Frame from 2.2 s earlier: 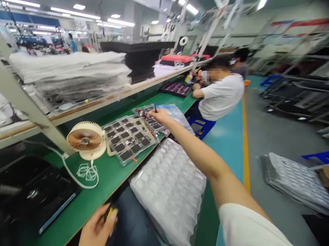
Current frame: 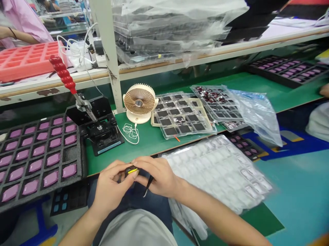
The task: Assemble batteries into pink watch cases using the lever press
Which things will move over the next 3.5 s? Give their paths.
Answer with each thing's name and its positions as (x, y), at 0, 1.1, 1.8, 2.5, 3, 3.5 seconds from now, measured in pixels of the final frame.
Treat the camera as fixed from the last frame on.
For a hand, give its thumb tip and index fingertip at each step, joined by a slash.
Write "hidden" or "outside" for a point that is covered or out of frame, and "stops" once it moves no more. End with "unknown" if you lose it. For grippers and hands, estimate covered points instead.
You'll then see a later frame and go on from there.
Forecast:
small black watch part with yellow battery: (132, 170) (131, 175) (132, 174) (133, 177) stops
black tweezers: (149, 184) (153, 183) (158, 172) (162, 188) (158, 194) (153, 189)
left hand: (135, 171)/(136, 167) (133, 177)/(138, 170) (133, 177)/(137, 171) (131, 181)/(137, 172) stops
right hand: (136, 175)/(133, 165) (141, 174)/(139, 173) (140, 169)/(140, 169) (144, 177)/(141, 175) (143, 180)/(139, 176) (140, 178)/(137, 176)

